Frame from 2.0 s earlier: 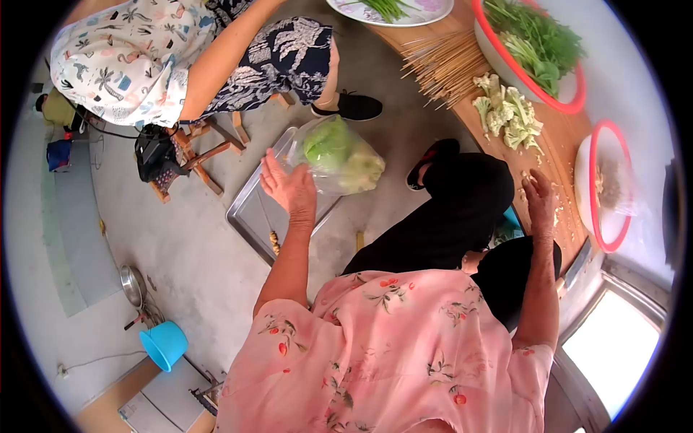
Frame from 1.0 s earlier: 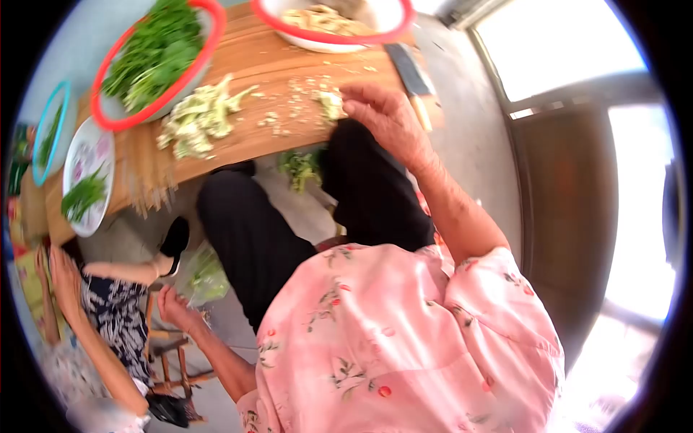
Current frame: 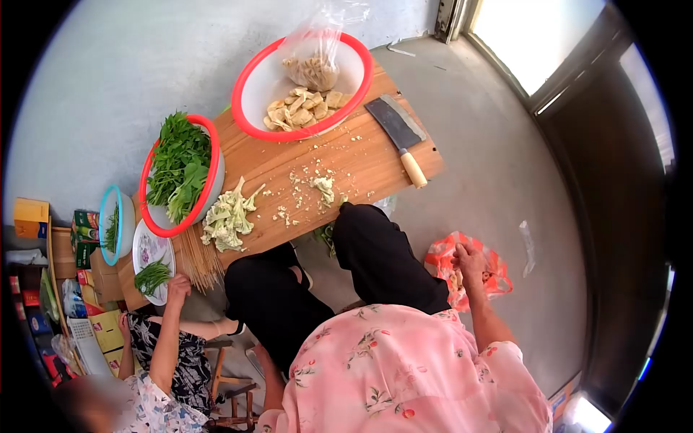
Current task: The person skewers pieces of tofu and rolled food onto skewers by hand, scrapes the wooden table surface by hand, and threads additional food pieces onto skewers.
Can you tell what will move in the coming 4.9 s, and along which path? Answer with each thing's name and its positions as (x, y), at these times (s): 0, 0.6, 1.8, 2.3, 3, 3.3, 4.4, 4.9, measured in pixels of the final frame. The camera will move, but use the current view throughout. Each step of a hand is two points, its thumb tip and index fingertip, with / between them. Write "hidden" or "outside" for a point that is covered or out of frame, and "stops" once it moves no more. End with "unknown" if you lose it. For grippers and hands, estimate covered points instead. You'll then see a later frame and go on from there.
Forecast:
bunch of tofu skewers: (303, 108) (303, 108) (297, 106) (227, 129) (211, 151) (235, 140) (260, 144) (257, 145)
orange striped bag of sausages: (468, 271) (422, 260) (422, 260) hidden hidden hidden hidden hidden
left hand: (235, 325)/(236, 325) (204, 298)/(202, 295) (235, 174)/(238, 168) (232, 158)/(240, 152) (219, 168)/(222, 163) (238, 165)/(242, 161) (245, 163)/(257, 161) (250, 171)/(255, 166)
right hand: (455, 246)/(453, 249) (326, 101)/(335, 97) (319, 111)/(325, 113) (243, 155)/(250, 155) (230, 186)/(227, 178) (248, 111)/(252, 103) (257, 99)/(264, 90) (243, 110)/(262, 99)

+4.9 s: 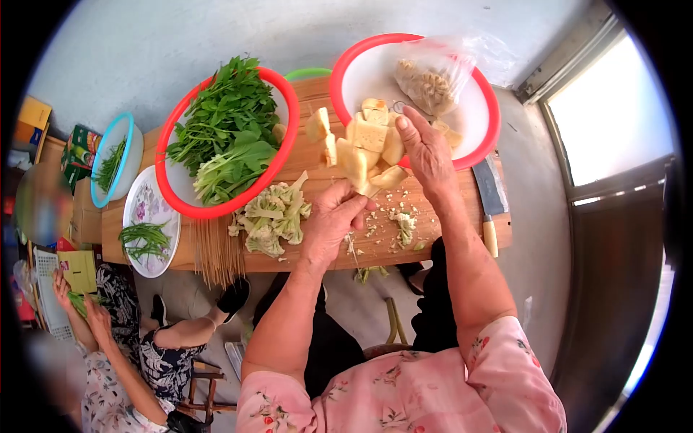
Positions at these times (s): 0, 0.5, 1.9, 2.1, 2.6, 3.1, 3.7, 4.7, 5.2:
bunch of tofu skewers: (360, 152) (344, 151) (293, 161) (297, 148) (317, 135) (291, 157) (190, 367) (271, 398) (274, 372)
left hand: (364, 196)/(371, 190) (364, 192)/(360, 182) (327, 203)/(336, 208) (328, 199)/(338, 203) (352, 192)/(358, 200) (321, 227)/(326, 236) (225, 404)/(233, 406) (292, 401)/(297, 400) (300, 375)/(298, 373)
right hand: (400, 117)/(409, 109) (416, 117)/(419, 104) (334, 236)/(327, 227) (336, 237)/(333, 234) (352, 224)/(348, 224) (324, 255)/(321, 235) (370, 296)/(364, 282) (390, 288)/(389, 280) (388, 302)/(387, 297)

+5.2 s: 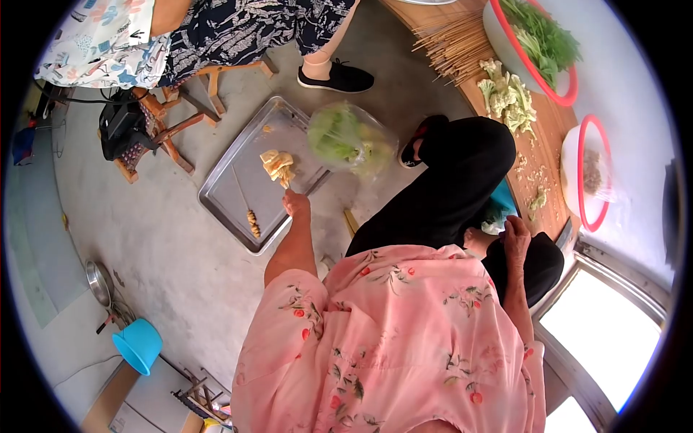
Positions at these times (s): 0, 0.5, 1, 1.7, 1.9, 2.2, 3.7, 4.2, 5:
cleaver with wooden handle: (564, 235) (564, 235) (564, 238) (564, 242) (562, 243) (559, 241) (241, 244) (246, 246) (255, 215)
spiral gluten skewer: (251, 219) (251, 219) (251, 219) (251, 219) (251, 219) (251, 219) (251, 219) (251, 219) (273, 195)
left hand: (297, 196)/(295, 193) (315, 211)/(307, 199) (321, 233)/(318, 226) (332, 216)/(331, 210) (333, 215)/(331, 209) (333, 218)/(331, 208) (259, 264)/(250, 257) (253, 264)/(251, 260) (257, 233)/(256, 233)
right hand: (507, 222)/(506, 219) (503, 220)/(502, 216) (570, 213)/(569, 209) (549, 249)/(553, 250) (545, 252)/(549, 256) (540, 251)/(539, 257) (393, 223)/(379, 200) (393, 213)/(383, 192) (387, 209)/(378, 192)

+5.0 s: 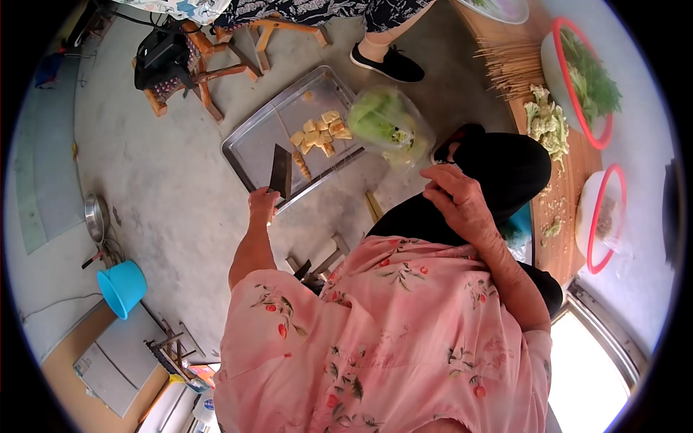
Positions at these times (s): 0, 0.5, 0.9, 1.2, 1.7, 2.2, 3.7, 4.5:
cleaver with wooden handle: (280, 175) (291, 175) (296, 173) (290, 146) (287, 136) (288, 135) (286, 145) (490, 135)
spiral gluten skewer: (300, 161) (309, 160) (315, 158) stops
left hand: (278, 194)/(276, 194) (286, 195)/(285, 196) (286, 195)/(285, 194) (287, 172)/(284, 169) (284, 161)/(278, 158) (296, 168)/(291, 167) (293, 179)/(288, 173) (434, 196)/(426, 181)
right hand: (432, 193)/(427, 174) (426, 193)/(422, 173) (426, 192)/(421, 174) (426, 192)/(422, 174) (429, 186)/(425, 168) (424, 183)/(418, 163) (418, 184)/(413, 165) (475, 153)/(465, 145)

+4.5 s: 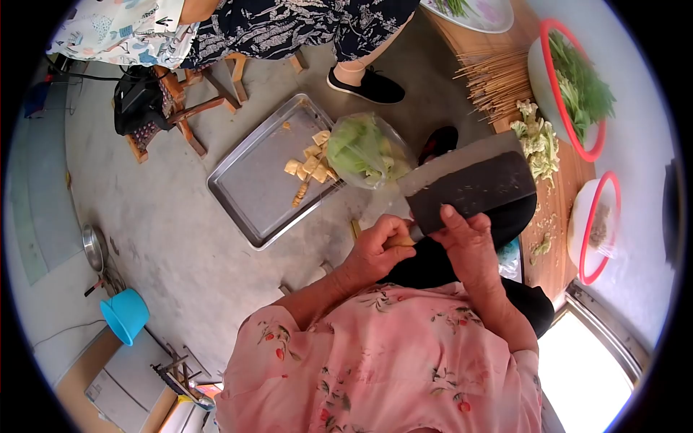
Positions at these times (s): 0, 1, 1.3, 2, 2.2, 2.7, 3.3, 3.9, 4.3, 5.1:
cleaver with wooden handle: (463, 188) (563, 253) (546, 266) (544, 271) (542, 274) (545, 284) stops
spiral gluten skewer: (301, 192) (288, 185) (284, 182) (292, 178) (361, 158) (567, 193) (565, 274) (531, 281) (526, 278) (538, 274)
left hand: (406, 248)/(398, 234) (315, 170)/(315, 159) (286, 195)/(288, 186) (245, 183)/(240, 171) (280, 159)/(272, 137) (534, 158)/(536, 128) (555, 243)/(555, 226) (506, 283)/(506, 269) (493, 278)/(493, 267) (502, 279)/(499, 277)
right hand: (446, 209)/(438, 195) (568, 259)/(564, 249) (552, 272)/(549, 262) (550, 279)/(545, 272) (547, 281)/(543, 275) (549, 287)/(544, 285) (538, 269)/(532, 255) (507, 264)/(501, 264) (502, 270)/(497, 271) (513, 270)/(505, 269)

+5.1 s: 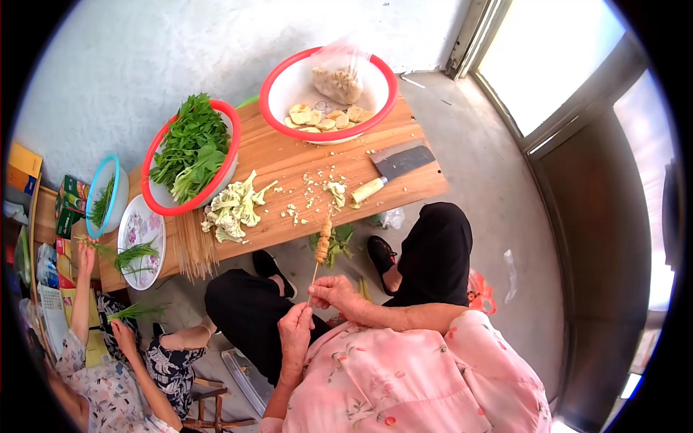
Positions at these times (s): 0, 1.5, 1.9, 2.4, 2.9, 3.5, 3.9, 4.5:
spiral gluten skewer: (322, 251) (339, 218) (391, 204) (549, 207) (516, 283) (519, 281) (501, 265) (508, 158)
orange striped bag of sausages: (481, 293) (459, 293) (483, 291) (473, 285) stops
clear plastic wrapper: (510, 275) (510, 275) (510, 275) (510, 275) (510, 275) (514, 269) (478, 255) (533, 225)
left hand: (309, 309)/(313, 305) (331, 284)/(334, 284) (374, 260)/(375, 257) (519, 242)/(522, 215) (500, 252)/(508, 241) (508, 250)/(513, 240) (508, 249)/(513, 240) (510, 203)/(508, 209)
right hand: (309, 288)/(310, 294) (438, 309)/(437, 308) (474, 281)/(470, 282) (520, 238)/(511, 233) (508, 302)/(505, 304) (517, 294)/(514, 296) (503, 290)/(502, 289) (504, 222)/(495, 219)

